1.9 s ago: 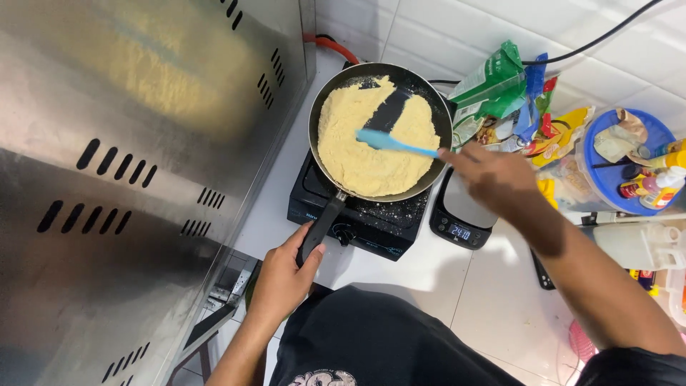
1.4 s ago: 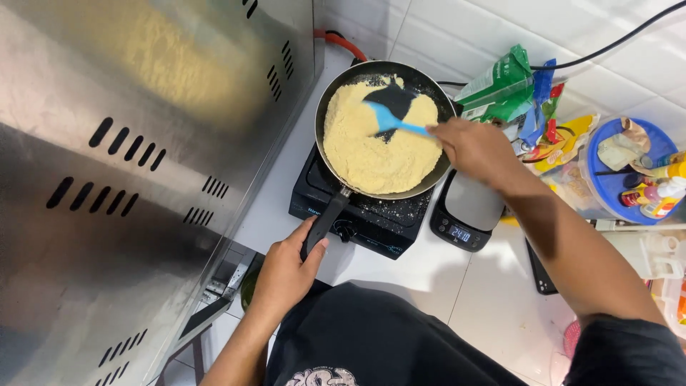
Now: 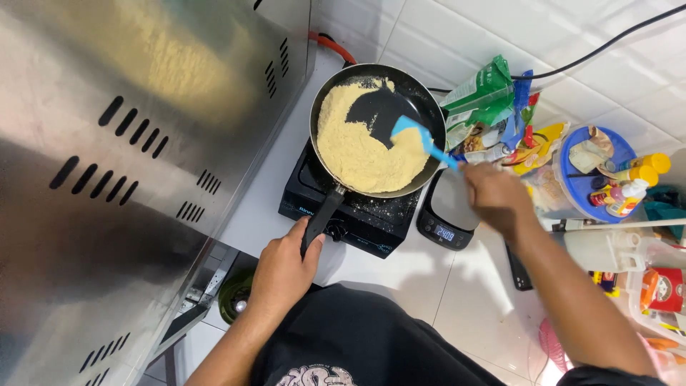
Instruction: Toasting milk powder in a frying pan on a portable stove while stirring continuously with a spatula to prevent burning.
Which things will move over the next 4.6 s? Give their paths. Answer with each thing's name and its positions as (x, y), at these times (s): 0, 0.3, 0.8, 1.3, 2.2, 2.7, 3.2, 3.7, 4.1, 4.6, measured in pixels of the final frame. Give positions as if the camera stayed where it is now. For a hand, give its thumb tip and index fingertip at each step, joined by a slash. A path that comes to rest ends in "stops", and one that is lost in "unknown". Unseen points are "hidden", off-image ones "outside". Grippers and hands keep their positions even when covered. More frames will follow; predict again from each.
black frying pan: (377, 132) (378, 132) (374, 132) (373, 133) (375, 132) (378, 133) (378, 135) (380, 140) (386, 130) (389, 151)
blue silicone spatula: (434, 151) (426, 136) (410, 174) (434, 127) (411, 141) (396, 143) (411, 147) (428, 140) (450, 150) (478, 187)
left hand: (321, 237)/(309, 222) (319, 236)/(306, 221) (322, 237)/(306, 222) (320, 239)/(308, 220) (319, 238)/(309, 217) (319, 241)/(308, 222) (319, 244)/(308, 224) (321, 244)/(308, 224) (338, 252)/(333, 251) (341, 282)/(335, 274)
right hand: (467, 178)/(461, 174) (472, 176)/(458, 162) (439, 209)/(434, 206) (475, 161)/(464, 156) (480, 155)/(449, 144) (439, 161)/(424, 157) (442, 155)/(434, 157) (462, 159)/(450, 152) (477, 195)/(471, 182) (507, 238)/(505, 219)

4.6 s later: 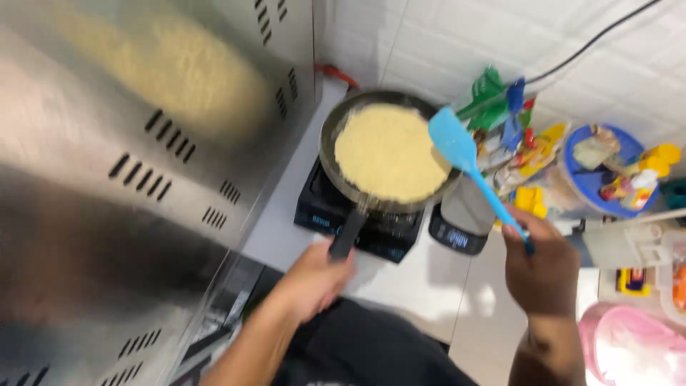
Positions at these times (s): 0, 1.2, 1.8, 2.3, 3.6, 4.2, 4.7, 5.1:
black frying pan: (389, 151) (380, 136) (380, 136) (381, 135) (378, 137) (379, 139) (375, 143) (372, 149)
blue silicone spatula: (478, 180) (404, 165) (440, 188) (431, 141) (406, 188) (408, 136) (397, 147) (423, 141)
left hand: (353, 275)/(347, 267) (340, 253)/(339, 249) (338, 233)/(339, 240) (336, 234)/(334, 229) (335, 235)/(334, 228) (335, 238)/(334, 231) (332, 240)/(329, 230) (330, 249)/(324, 233)
right hand: (510, 225)/(508, 208) (438, 175)/(429, 174) (489, 186)/(473, 180) (466, 155)/(461, 152) (442, 187)/(438, 188) (435, 155)/(432, 154) (428, 162)/(420, 157) (451, 158)/(444, 152)

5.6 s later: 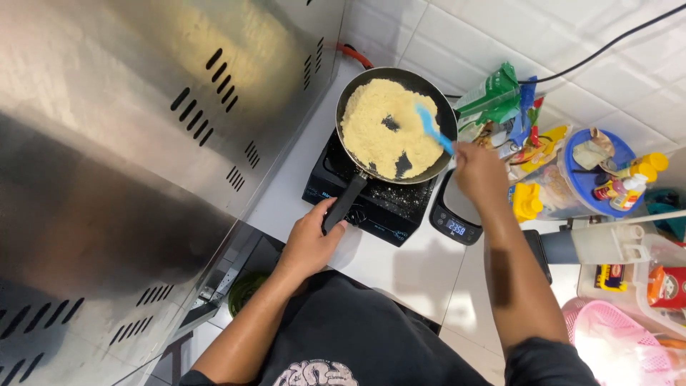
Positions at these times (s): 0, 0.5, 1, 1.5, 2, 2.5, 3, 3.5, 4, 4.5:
black frying pan: (396, 127) (398, 127) (404, 125) (410, 125) (408, 126) (408, 125) (405, 125) (410, 126) stops
blue silicone spatula: (437, 134) (438, 110) (442, 104) (389, 71) (462, 134) (435, 143) (462, 155) (457, 129) (460, 151) (436, 151)
left hand: (345, 225)/(336, 203) (344, 220)/(335, 201) (332, 202)/(335, 198) (336, 197)/(334, 190) (344, 204)/(326, 198) (346, 211)/(334, 202) (345, 211)/(332, 204) (345, 210)/(331, 201) stops
right hand: (458, 156)/(452, 151) (459, 128)/(451, 124) (485, 115)/(466, 108) (435, 55)/(412, 58) (509, 152)/(483, 142) (472, 157)/(462, 157) (485, 177)/(483, 186) (477, 155)/(462, 153) (490, 177)/(486, 184) (467, 180)/(461, 180)

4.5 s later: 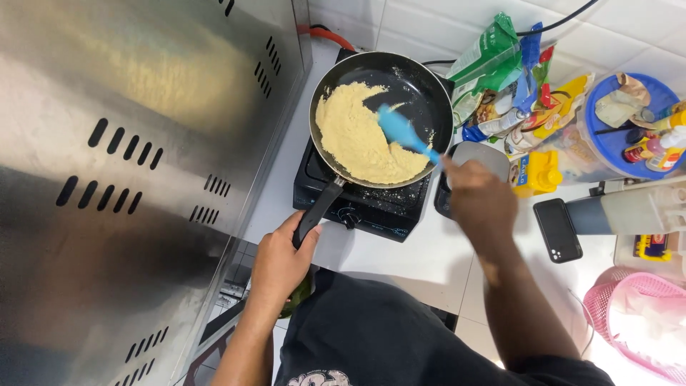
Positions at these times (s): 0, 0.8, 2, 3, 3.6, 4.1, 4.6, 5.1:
black frying pan: (381, 121) (378, 126) (370, 127) stops
blue silicone spatula: (416, 144) (404, 131) (394, 87) (378, 145) (395, 123) (409, 147) (433, 111) (429, 154)
right hand: (455, 173)/(450, 173) (435, 150)/(429, 150) (433, 96)/(418, 91) (431, 160)/(415, 157) (425, 134)/(412, 130) (444, 159)/(438, 159) (454, 133)/(453, 130) (463, 174)/(460, 176)

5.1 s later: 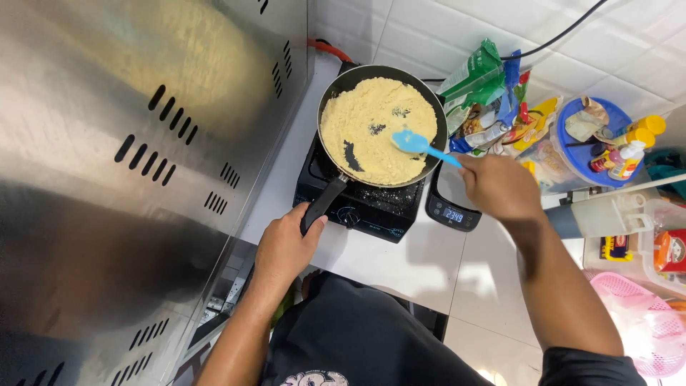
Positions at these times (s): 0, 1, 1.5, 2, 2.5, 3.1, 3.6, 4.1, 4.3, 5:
black frying pan: (382, 127) (380, 126) (389, 127) (397, 121) (397, 122) (390, 126) (386, 130) (385, 128) (385, 129) (389, 122)
blue silicone spatula: (432, 151) (409, 142) (404, 123) (392, 125) (381, 105) (392, 106) (376, 138) (385, 138) (413, 145) (412, 159)
right hand: (463, 168)/(459, 172) (433, 163)/(429, 159) (424, 139)/(414, 134) (424, 139)/(412, 138) (413, 109)/(410, 119) (412, 121)/(411, 123) (401, 149)/(400, 154) (414, 151)/(409, 155) (436, 159)/(431, 155) (437, 169)/(428, 167)

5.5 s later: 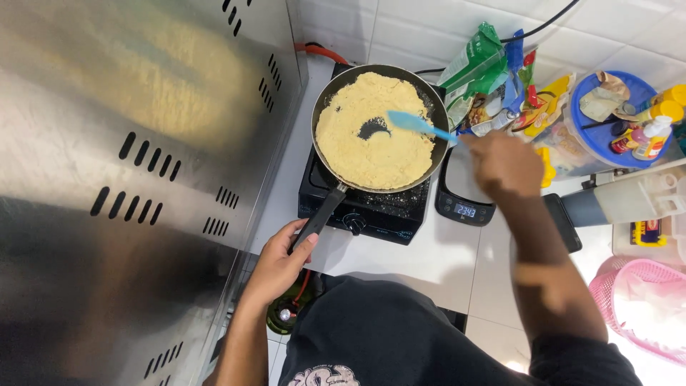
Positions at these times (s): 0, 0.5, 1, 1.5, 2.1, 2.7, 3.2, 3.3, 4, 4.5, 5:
blue silicone spatula: (432, 131) (421, 140) (406, 144) (411, 157) (421, 160) (438, 102) (406, 121) (424, 96) (430, 93) (423, 170) (425, 93)
left hand: (313, 233)/(316, 224) (314, 236)/(321, 231) (315, 237)/(319, 232) (314, 238)/(320, 232) (315, 235)/(317, 233) (315, 234)/(317, 230) (315, 237)/(318, 229) (314, 235)/(318, 229) (314, 233)/(316, 228) (319, 235)/(317, 236) (320, 235)/(318, 243)
right hand: (467, 149)/(470, 154) (459, 160)/(455, 156) (452, 154)/(439, 151) (447, 180)/(446, 182) (454, 187)/(451, 184) (472, 136)/(462, 121) (448, 135)/(435, 127) (463, 118)/(450, 110) (478, 105)/(461, 102) (460, 193)/(455, 189) (466, 111)/(460, 107)

